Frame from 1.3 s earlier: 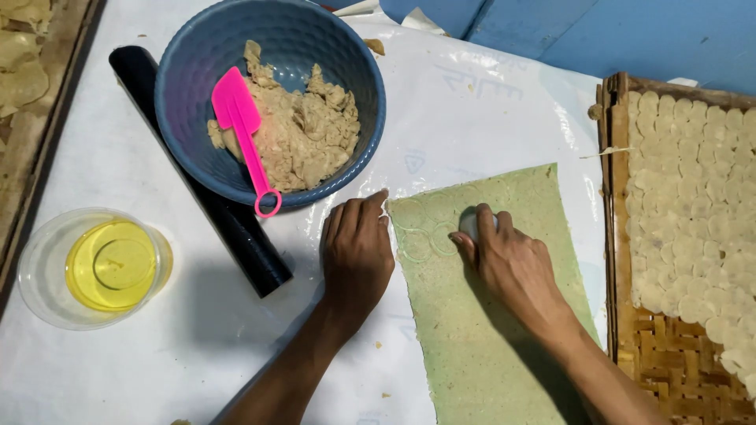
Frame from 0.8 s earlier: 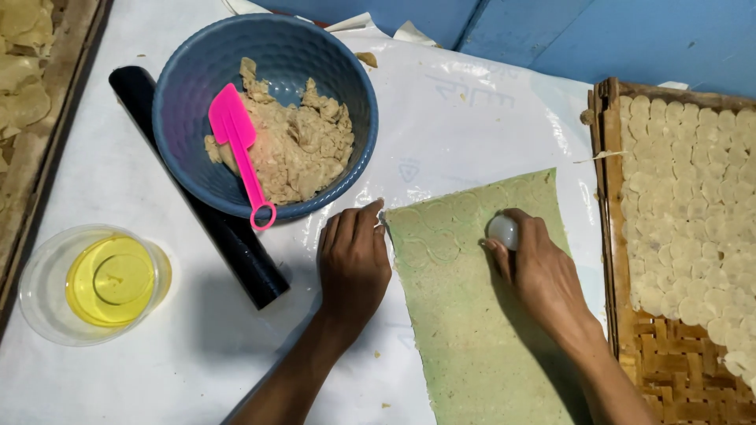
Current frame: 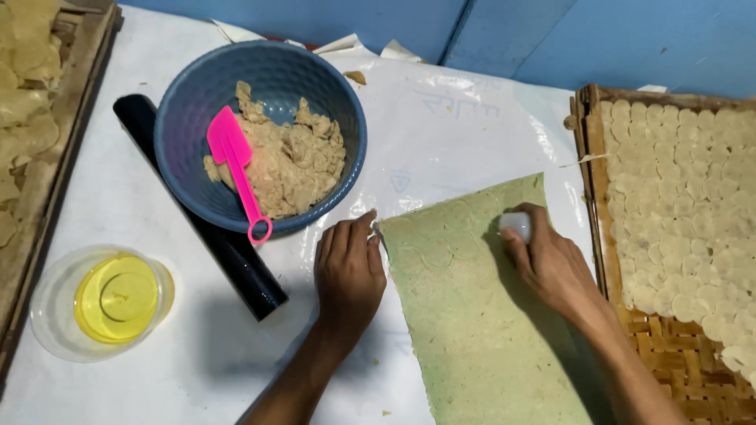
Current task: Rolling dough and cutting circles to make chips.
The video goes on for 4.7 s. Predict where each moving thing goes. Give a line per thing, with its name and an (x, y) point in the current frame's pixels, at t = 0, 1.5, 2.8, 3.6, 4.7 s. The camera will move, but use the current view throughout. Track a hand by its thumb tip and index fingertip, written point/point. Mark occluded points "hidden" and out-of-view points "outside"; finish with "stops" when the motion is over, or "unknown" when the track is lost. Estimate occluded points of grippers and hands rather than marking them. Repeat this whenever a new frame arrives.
small translucent white round cutter: (515, 227) (539, 220) (412, 287) (457, 283) (483, 278)
right hand: (506, 236)/(516, 217) (530, 228)/(544, 211) (400, 300)/(426, 266) (446, 296)/(469, 266) (465, 291)/(480, 264)

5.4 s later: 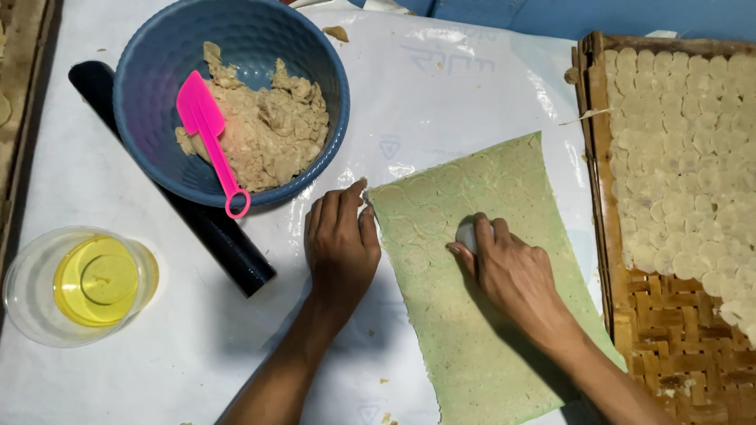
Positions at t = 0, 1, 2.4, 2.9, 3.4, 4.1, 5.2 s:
small translucent white round cutter: (468, 236) (500, 226) (528, 220) (525, 216) (562, 213) (581, 219) (563, 359)
green sheet with rolled dough: (489, 281) (489, 281) (489, 281) (489, 281) (489, 281) (489, 281) (520, 248)
left hand: (368, 207)/(367, 183) (368, 211)/(366, 185) (369, 210)/(369, 186) (368, 210)/(369, 185) (369, 215)/(367, 184) (371, 216)/(369, 184) (424, 168)/(405, 130)
right hand: (457, 245)/(476, 225) (483, 235)/(505, 215) (519, 229)/(537, 204) (509, 218)/(531, 212) (552, 220)/(574, 200) (576, 218)/(598, 204) (561, 361)/(561, 358)

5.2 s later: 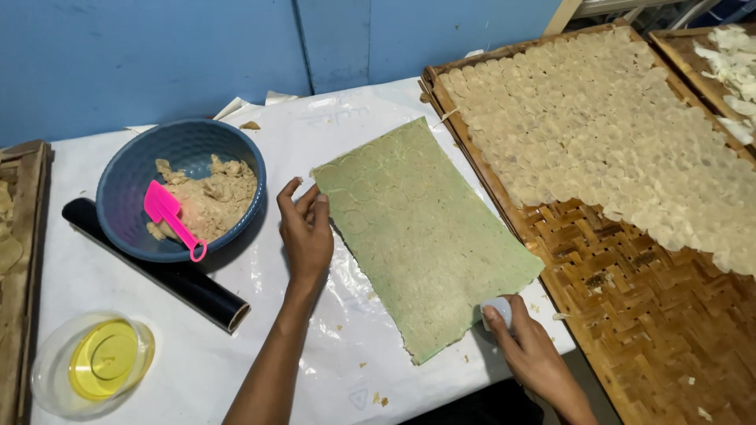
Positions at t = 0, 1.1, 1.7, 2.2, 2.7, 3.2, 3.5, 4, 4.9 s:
small translucent white round cutter: (496, 312) (461, 311) (455, 313) (434, 287) (399, 265) (404, 240) (367, 235) (358, 237) (396, 232)
green sheet with rolled dough: (423, 236) (408, 218) (406, 215) (411, 218) stops
left hand: (321, 200)/(300, 180) (306, 182)/(292, 162) (303, 181)/(298, 165) (309, 181)/(301, 167) (309, 185)/(303, 167) (314, 183)/(305, 164) (311, 182)/(306, 169) (304, 177)/(303, 168) (315, 185)/(308, 172)
right hand: (491, 313)/(498, 314) (453, 310)/(463, 312) (445, 312)/(461, 318) (420, 283)/(442, 287) (384, 264)/(411, 263) (389, 247)/(414, 229) (353, 244)/(375, 223) (348, 244)/(371, 224) (387, 240)/(405, 220)

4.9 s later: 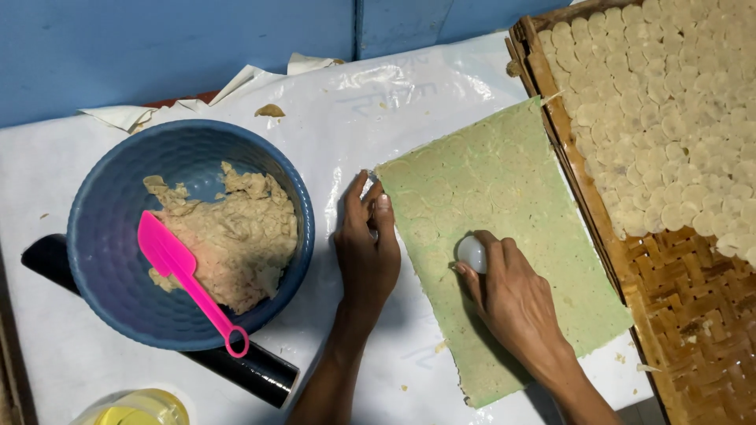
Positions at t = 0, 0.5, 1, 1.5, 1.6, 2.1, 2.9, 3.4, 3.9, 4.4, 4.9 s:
small translucent white round cutter: (471, 253) (461, 246) (498, 238) (487, 229) (485, 231) (517, 247) (502, 213) (492, 211) (537, 202) (521, 187) (526, 194)
green sheet with rolled dough: (499, 246) (499, 246) (499, 246) (499, 246) (499, 246) (506, 250) (478, 243) stops
left hand: (380, 203)/(363, 175) (383, 196)/(366, 172) (387, 197)/(369, 171) (388, 194)/(367, 169) (387, 195)/(366, 170) (385, 197)/(367, 181) (363, 188)/(328, 172) (364, 188)/(333, 171) stops
right hand: (462, 264)/(483, 235) (449, 257)/(468, 230) (487, 245)/(504, 225) (472, 235)/(496, 221) (476, 238)/(493, 222) (509, 250)/(520, 240) (492, 222)/(506, 199) (482, 217)/(499, 207) (526, 211)/(547, 189) (511, 194)/(532, 186) (518, 202)/(531, 192)

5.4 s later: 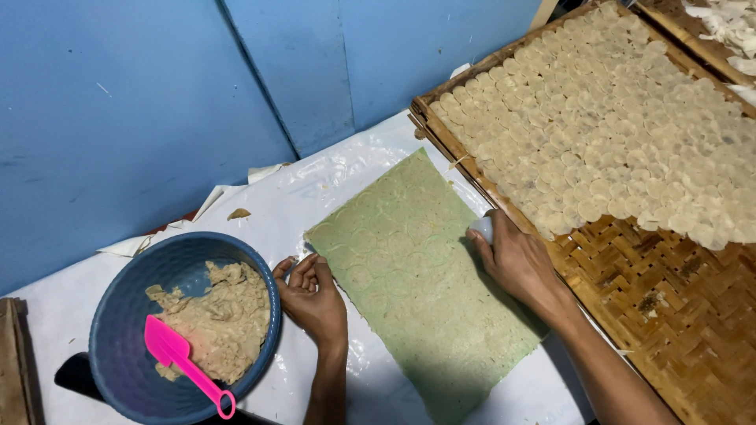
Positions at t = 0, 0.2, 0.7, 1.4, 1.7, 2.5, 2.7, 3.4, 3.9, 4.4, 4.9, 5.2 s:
small translucent white round cutter: (481, 229) (481, 232) (484, 222) (473, 218) (473, 214) (377, 326) (373, 321) (408, 309) (393, 305) (435, 287) (419, 288) (419, 286)
left hand: (322, 261)/(290, 259) (321, 261)/(294, 256) (313, 259)/(294, 261) (307, 261)/(300, 259) (306, 264)/(299, 261) (312, 255)/(281, 241) (312, 255)/(280, 242) (314, 257)/(285, 242) (314, 255)/(284, 241) (314, 257)/(284, 241) (317, 256)/(287, 240) (316, 253)/(290, 236)
right hand: (473, 236)/(487, 226) (471, 236)/(491, 227) (476, 230)/(488, 212) (469, 226)/(477, 211) (466, 222)/(484, 213) (369, 342)/(378, 302) (361, 330)/(388, 309) (401, 327)/(409, 290) (383, 315)/(399, 289) (427, 295)/(442, 267) (409, 298)/(423, 271) (411, 299)/(425, 272)

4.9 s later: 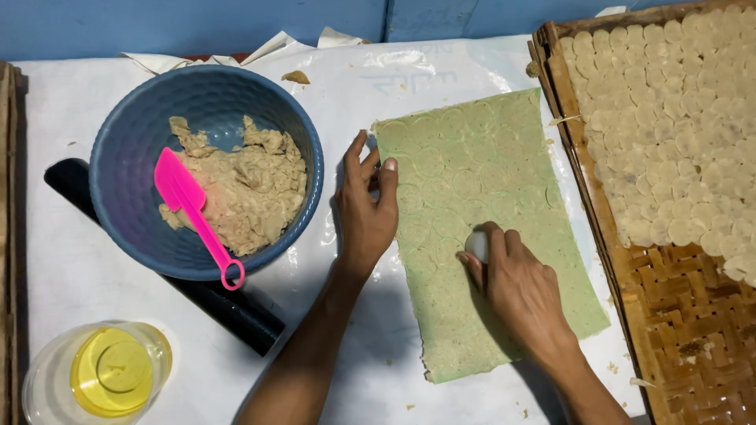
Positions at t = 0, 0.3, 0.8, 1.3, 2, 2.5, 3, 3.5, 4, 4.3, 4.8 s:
small translucent white round cutter: (477, 246) (474, 243) (522, 245) (506, 233) (550, 247) (537, 231) (534, 228) (568, 225) (561, 219) (585, 281) (554, 359)
right hand: (463, 251)/(486, 230) (462, 253)/(484, 231) (506, 252)/(532, 230) (491, 234)/(518, 226) (541, 248)/(561, 239) (525, 232)/(548, 220) (520, 232)/(544, 224) (561, 229)/(586, 208) (548, 223)/(573, 218) (575, 285)/(600, 267) (556, 356)/(547, 348)

